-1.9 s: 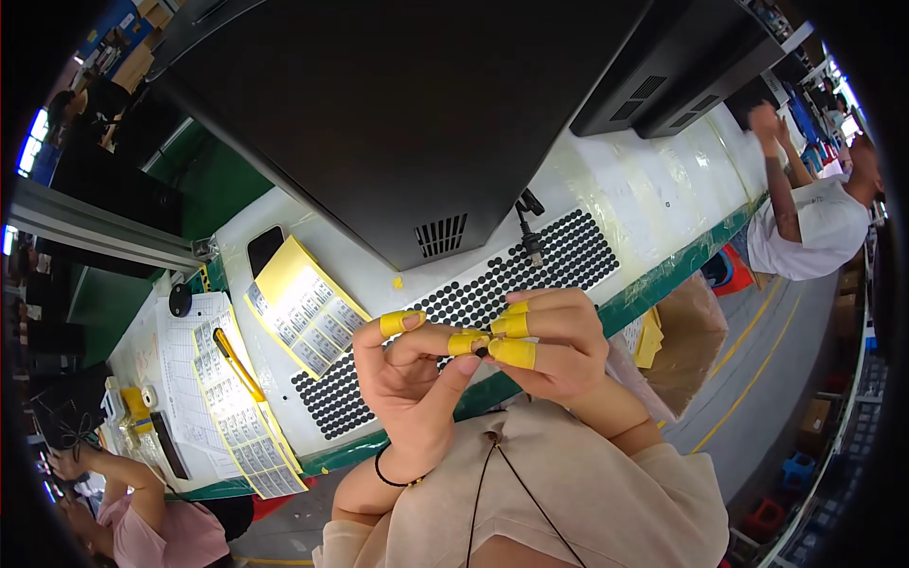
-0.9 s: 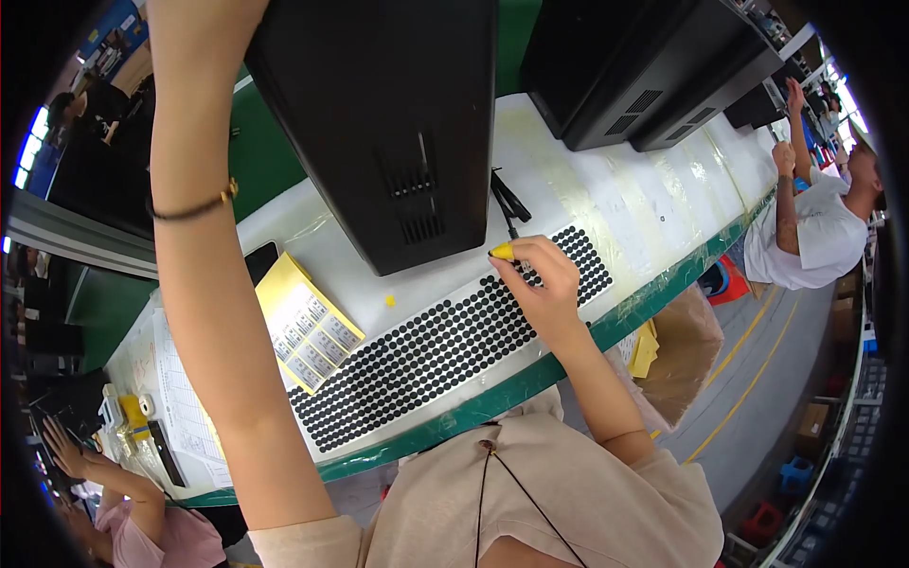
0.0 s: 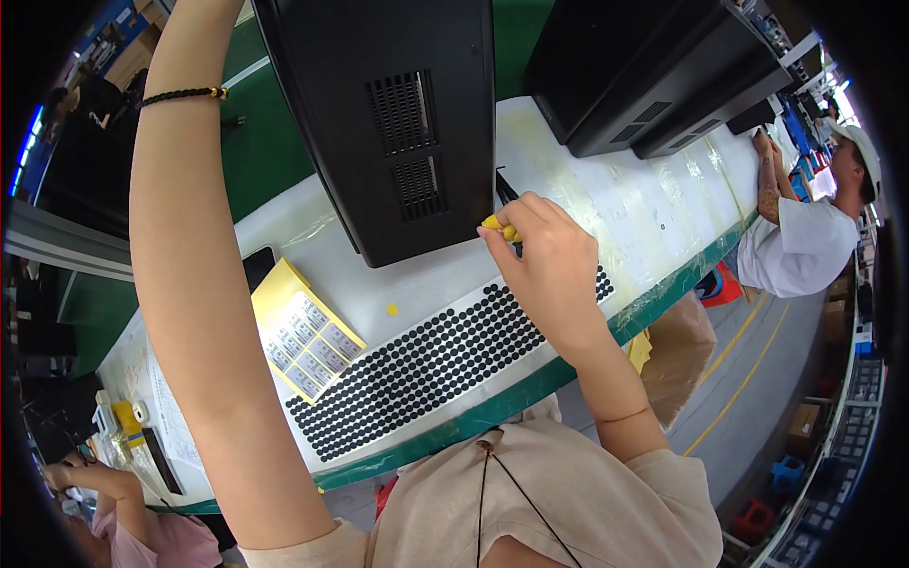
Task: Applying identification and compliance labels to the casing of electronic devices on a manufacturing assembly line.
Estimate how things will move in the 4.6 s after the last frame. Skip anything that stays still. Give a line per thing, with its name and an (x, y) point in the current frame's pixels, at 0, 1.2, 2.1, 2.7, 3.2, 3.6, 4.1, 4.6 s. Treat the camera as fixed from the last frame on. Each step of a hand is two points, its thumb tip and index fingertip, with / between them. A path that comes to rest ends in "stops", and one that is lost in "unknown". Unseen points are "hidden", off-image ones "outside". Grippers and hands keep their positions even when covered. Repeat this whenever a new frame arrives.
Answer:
black dehumidifier unit: (391, 114) (393, 109) (375, 56) (405, 100) (484, 87) (596, 54) (585, 67) (585, 67)
right hand: (493, 232)/(507, 231) (487, 236)/(496, 197) (502, 221)/(519, 172) outside (565, 225)/(581, 144) (610, 137)/(672, 126) (536, 225)/(559, 199) (483, 260)/(486, 240)

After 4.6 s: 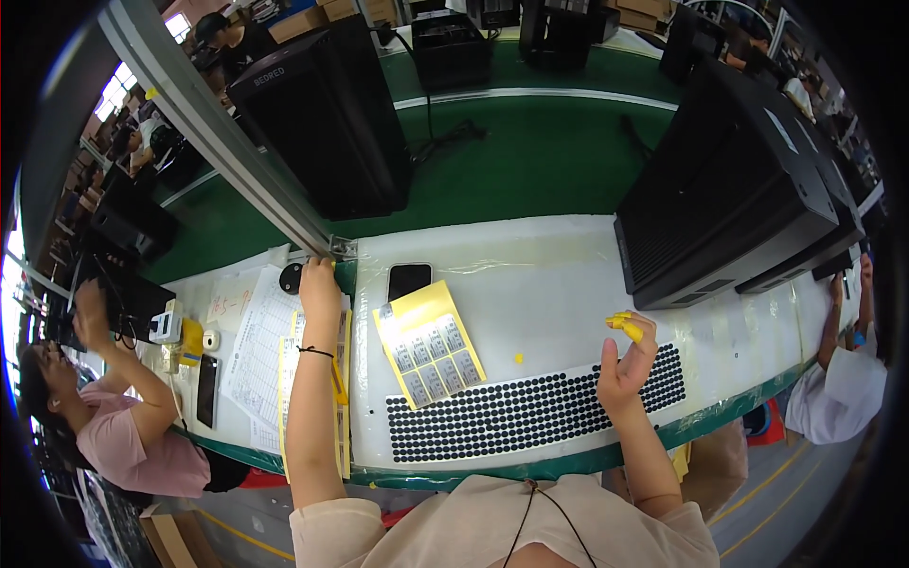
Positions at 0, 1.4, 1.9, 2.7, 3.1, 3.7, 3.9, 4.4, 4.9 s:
black dehumidifier unit: (831, 230) (831, 230) (831, 230) (831, 230) (831, 230) (807, 235) stops
left hand: (327, 275)/(329, 267) (454, 353)/(447, 328) (534, 351)/(531, 322) (687, 312)/(691, 289) (792, 107)/(802, 101) (783, 109)/(799, 127) (796, 129)/(804, 140) (798, 130)/(803, 138) (785, 114)/(798, 128)
right hand: (607, 340)/(618, 325) (668, 332)/(670, 325) (668, 340)/(671, 337) (757, 301)/(758, 291) (770, 262)/(772, 261) (773, 250)/(775, 254) (778, 252)/(788, 258) (776, 261)/(789, 260) (762, 267)/(779, 262)

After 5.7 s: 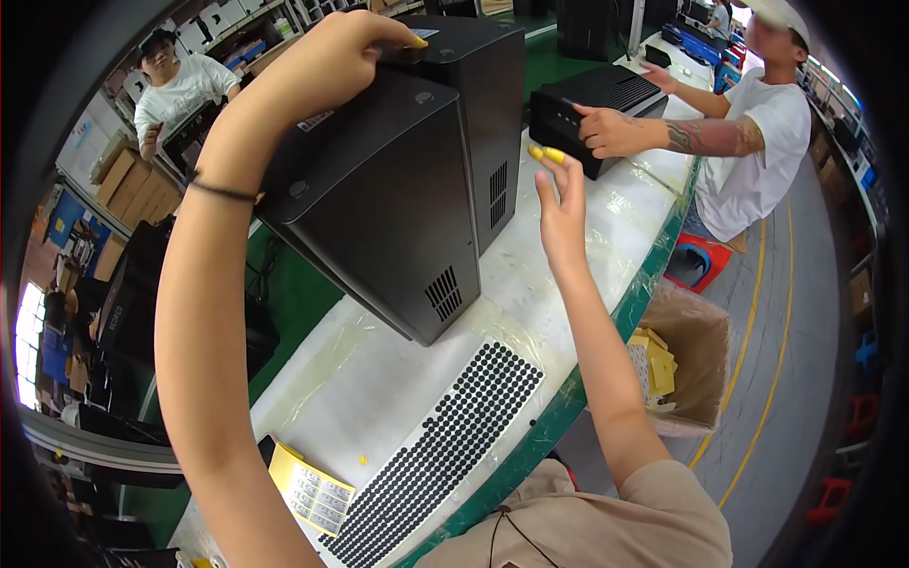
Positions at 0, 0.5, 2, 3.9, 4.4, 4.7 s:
black dehumidifier unit: (486, 125) (486, 125) (467, 132) (483, 135) (485, 133) (497, 119)
small black round pad: hidden (474, 320) (511, 206) hidden hidden hidden
left hand: (360, 56)/(396, 42) (470, 335)/(439, 239) (452, 54)/(417, 23) (478, 64)/(445, 36) (486, 61)/(455, 26) (173, 182)/(171, 147)
right hand: (534, 174)/(542, 158) (515, 330)/(548, 312) (515, 212)/(519, 209) (513, 213)/(515, 206) (508, 205)/(506, 182) (547, 52)/(519, 39)

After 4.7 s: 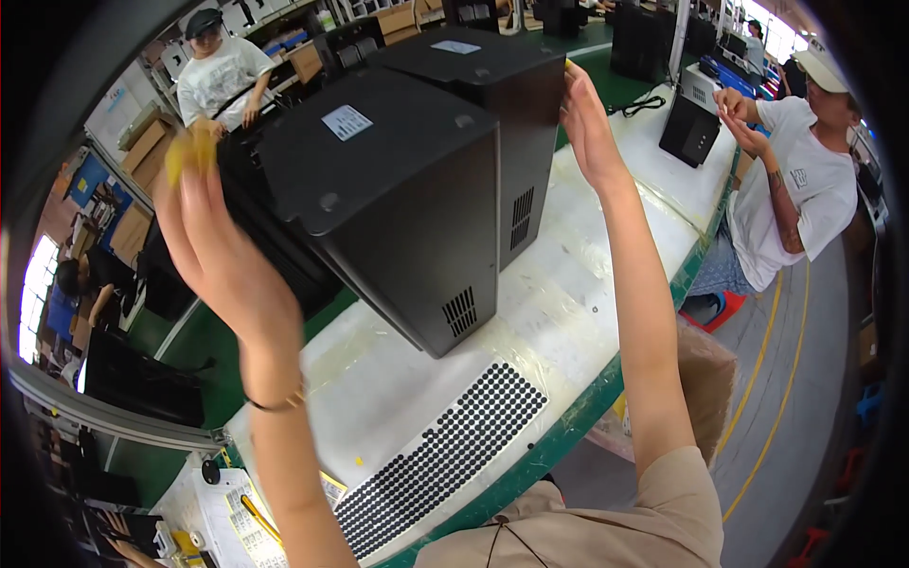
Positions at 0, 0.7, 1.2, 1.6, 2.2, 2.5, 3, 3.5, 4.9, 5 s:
black dehumidifier unit: (405, 213) (430, 200) (546, 162) (508, 165) stops
black dehumidifier unit: (523, 142) (552, 124) (633, 88) (629, 63) hidden hidden hidden hidden hidden hidden
black dehumidifier unit: (281, 241) (281, 241) (281, 241) (230, 240) (281, 312) (286, 359) (305, 326) (357, 280) (242, 401) (242, 401)
short yellow label sheet: (330, 491) (330, 491) (330, 491) (330, 491) (330, 491) (330, 491) (330, 491) (300, 480) (304, 534) (312, 538)
left hand: (191, 180)/(193, 141) (368, 280)/(382, 262) (482, 210)/(454, 205) (154, 218)/(154, 233) (259, 352)/(282, 326) (244, 386)/(251, 349) (357, 464)/(271, 455) (267, 482)/(238, 474) (280, 567)/(281, 566) (268, 560)/(268, 558)
right hand: (579, 80)/(552, 62) (608, 51)/(584, 40) (691, 78)/(667, 76) (650, 247)/(684, 223) (378, 168)/(363, 221) (389, 281)/(359, 300) (362, 268)/(351, 264) (450, 315)/(444, 296) (325, 553)/(313, 559) (335, 562)/(324, 567)

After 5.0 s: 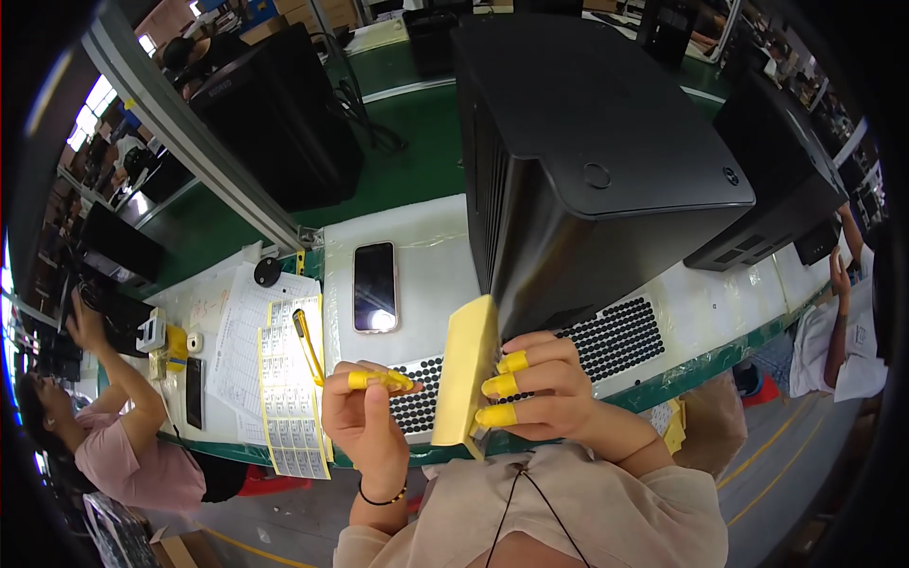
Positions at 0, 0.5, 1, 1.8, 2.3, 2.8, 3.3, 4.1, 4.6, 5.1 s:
black dehumidifier unit: (589, 177) (589, 177) (589, 177) (589, 177) (589, 177) (589, 177) (589, 177) (603, 196) (618, 260) (620, 267)
short yellow label sheet: (466, 376) (449, 381) (454, 358) (434, 346) (435, 356) (362, 334) (372, 343) (387, 345) stops
silver compliance label: (453, 407) (430, 377) (530, 386) (551, 381) (557, 385) (615, 420) (610, 64) (620, 131) (678, 265) (676, 270)
left hand: (384, 388)/(383, 386) (402, 354)/(406, 322) (440, 439)/(404, 305) (444, 322)/(416, 275) (407, 305)/(372, 276) (366, 313)/(366, 287) (308, 284)/(309, 272) (611, 320)/(476, 109) (615, 491)/(532, 399) (615, 478)/(608, 390)
right hand: (480, 416)/(485, 416) (462, 388)/(457, 383) (560, 369)/(561, 352) (599, 357)/(577, 332) (601, 370)/(585, 352) (687, 426)/(669, 417) (644, 29)/outside (673, 77)/outside (748, 234)/(730, 42) (739, 243)/(737, 53)

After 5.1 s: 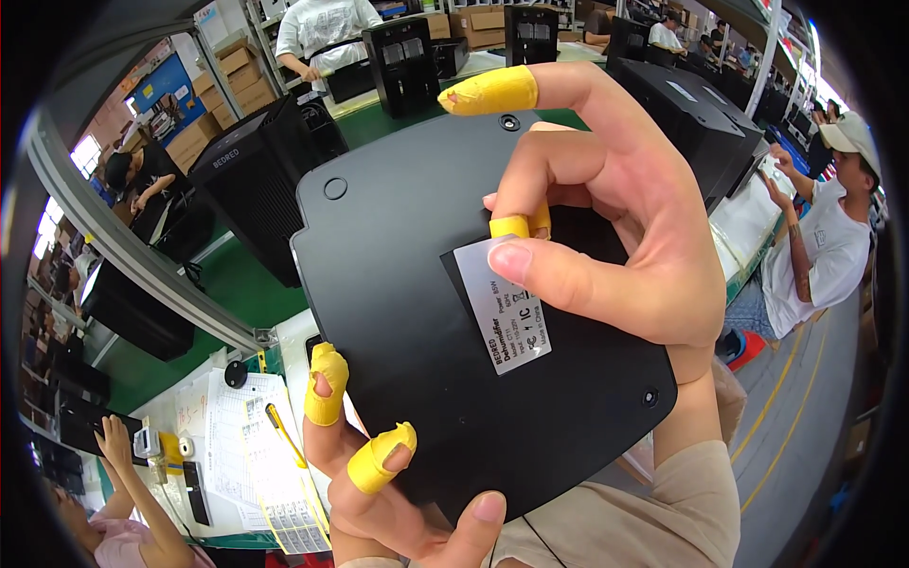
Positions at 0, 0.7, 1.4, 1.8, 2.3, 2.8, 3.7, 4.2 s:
black dehumidifier unit: (476, 312) (469, 311) (487, 253) (460, 234) stops
silver compliance label: (503, 305) (499, 300) (417, 156) stops
left hand: (505, 490)/(402, 419) (509, 500)/(398, 417) (474, 386)/(377, 245) (348, 320)/(314, 244) (433, 428)/(431, 411) (432, 423)/(434, 412) (401, 387)/(389, 384) (314, 350)/(298, 347)
right hand: (510, 274)/(470, 98) (501, 260)/(462, 113) (592, 108)/(570, 62) (577, 322)/(576, 313) (544, 363)/(533, 352) (544, 361)/(537, 354) (436, 89)/(444, 79) (446, 81)/(450, 74)

